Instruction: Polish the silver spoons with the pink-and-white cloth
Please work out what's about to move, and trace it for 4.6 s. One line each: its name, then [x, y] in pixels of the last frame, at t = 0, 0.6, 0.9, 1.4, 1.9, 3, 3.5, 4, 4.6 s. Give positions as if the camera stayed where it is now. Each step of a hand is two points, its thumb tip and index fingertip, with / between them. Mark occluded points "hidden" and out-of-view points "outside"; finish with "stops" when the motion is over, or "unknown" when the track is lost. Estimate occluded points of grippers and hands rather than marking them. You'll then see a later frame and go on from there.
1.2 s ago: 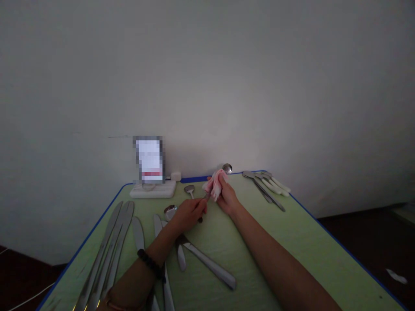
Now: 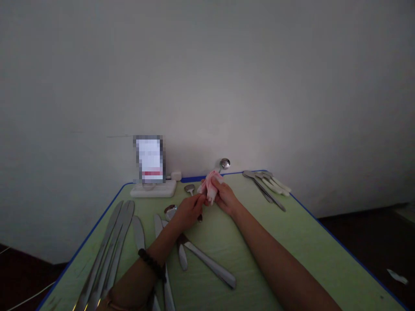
left hand: [204, 196]/[206, 206] [206, 198]/[207, 210] [204, 196]/[206, 207] [207, 195]/[203, 200] [204, 194]/[202, 192] [208, 200]/[201, 188] [206, 197]/[203, 193] [202, 195]/[199, 194] [201, 194]/[200, 196]
right hand: [211, 177]/[206, 179] [214, 174]/[208, 177] [212, 176]/[206, 179] [209, 178]/[205, 181] [209, 179]/[207, 181] [209, 179]/[207, 180] [207, 181]/[206, 182] [206, 183]/[205, 181] [205, 185]/[203, 183]

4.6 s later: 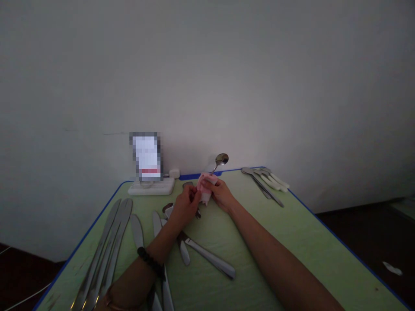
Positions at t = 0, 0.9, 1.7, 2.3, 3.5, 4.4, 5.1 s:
silver spoon: [210, 176] [210, 175] [212, 185] [204, 182] [201, 186] [189, 193] [195, 193]
pink-and-white cloth: [206, 187] [205, 188] [215, 180] [216, 182] [214, 182] [206, 188] [210, 187]
left hand: [199, 192]/[198, 193] [197, 192]/[199, 193] [206, 197]/[204, 204] [190, 186]/[192, 193] [200, 190]/[200, 186] [196, 182]/[199, 182] [202, 189]/[206, 182]
right hand: [203, 182]/[201, 181] [201, 185]/[200, 180] [220, 168]/[215, 173] [217, 171]/[217, 171] [213, 172]/[212, 172] [203, 184]/[203, 180] [208, 176]/[206, 180]

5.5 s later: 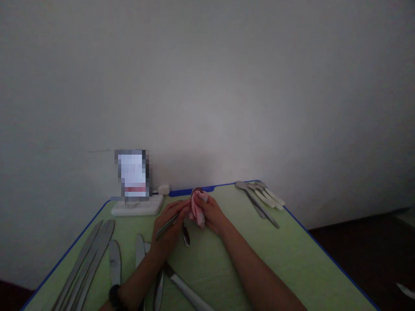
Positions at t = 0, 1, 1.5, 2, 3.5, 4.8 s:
silver spoon: [180, 215] [177, 219] [170, 216] [166, 204] [190, 189] [197, 194]
pink-and-white cloth: [198, 207] [200, 221] [197, 227] [195, 226] [196, 221] [195, 225]
left hand: [187, 209]/[191, 200] [188, 215]/[191, 209] [184, 211]/[188, 209] [176, 206]/[180, 206] [185, 212]/[186, 213] [184, 212]/[185, 220]
right hand: [195, 197]/[196, 196] [197, 209]/[197, 212] [194, 213]/[194, 212] [188, 217]/[186, 211] [192, 209]/[191, 203] [189, 212]/[189, 217]

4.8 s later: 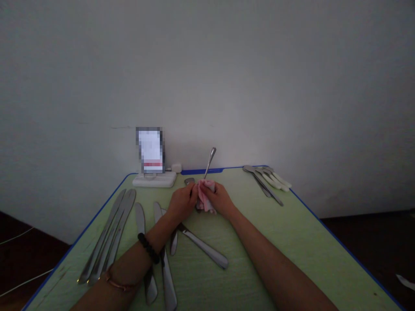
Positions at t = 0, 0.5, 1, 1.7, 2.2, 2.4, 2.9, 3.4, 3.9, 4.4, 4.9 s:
silver spoon: [207, 170] [206, 167] [207, 165] [200, 168] [200, 168] [200, 168] [200, 167] [199, 164] [201, 176] [213, 163] [216, 164]
pink-and-white cloth: [206, 195] [206, 194] [208, 193] [209, 192] [210, 192] [210, 192] [210, 190] [218, 183] [225, 161] [230, 140] [228, 144]
left hand: [196, 186]/[196, 193] [195, 184]/[195, 190] [198, 184]/[198, 190] [202, 188]/[201, 195] [203, 190]/[202, 196] [202, 189]/[202, 197] [203, 189]/[202, 197] [180, 162]/[188, 187] [191, 179]/[195, 194] [210, 170]/[208, 191] [214, 170]/[211, 192]
right hand: [200, 184]/[200, 190] [202, 183]/[200, 187] [203, 181]/[203, 183] [204, 181]/[202, 184] [204, 182]/[203, 181] [204, 181]/[202, 181] [205, 181]/[205, 180] [208, 176]/[206, 179] [219, 161]/[216, 161] [245, 121]/[227, 125] [232, 127]/[219, 139]

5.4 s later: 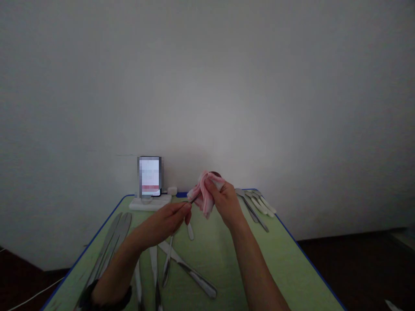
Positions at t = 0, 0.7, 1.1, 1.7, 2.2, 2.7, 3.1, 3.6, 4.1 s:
silver spoon: [196, 197] [199, 191] [194, 186] [198, 188] [193, 187] [199, 196] [202, 191] [203, 193] [201, 189]
pink-and-white cloth: [205, 192] [213, 185] [199, 190] [206, 187] [203, 187] [214, 182] [209, 183] [207, 189] [203, 185]
left hand: [193, 204]/[187, 222] [187, 202]/[186, 220] [188, 195]/[185, 213] [185, 212]/[176, 231] [183, 207]/[170, 231] [188, 217]/[175, 239] [189, 216]/[176, 236] [192, 221]/[178, 242] [190, 209]/[177, 230]
right hand: [206, 178]/[198, 182] [207, 172]/[204, 171] [195, 178]/[192, 187] [203, 174]/[200, 187] [203, 172]/[193, 181] [230, 166]/[215, 166] [217, 168]/[205, 173] [218, 167]/[206, 173] [222, 172]/[201, 171]

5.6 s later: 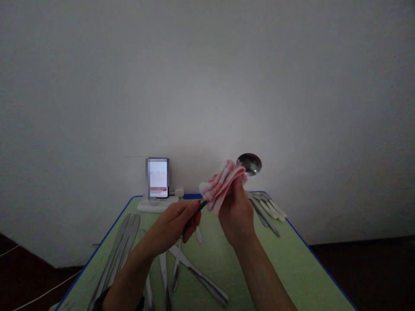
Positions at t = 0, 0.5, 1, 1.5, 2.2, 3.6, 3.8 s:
silver spoon: [222, 187] [218, 191] [219, 188] [210, 183] [188, 212] [200, 226] [192, 222]
pink-and-white cloth: [222, 184] [218, 189] [218, 187] [207, 195] [205, 222] [220, 209] [199, 220]
left hand: [200, 199]/[196, 227] [199, 206]/[190, 229] [195, 203]/[184, 222] [183, 201]/[175, 216] [178, 193]/[169, 208] [187, 211]/[177, 222] [195, 212]/[188, 222]
right hand: [240, 171]/[221, 171] [231, 176]/[214, 175] [231, 176]/[212, 177] [207, 186]/[203, 194] [202, 218]/[196, 222] [222, 201]/[209, 198] [198, 219]/[191, 218]

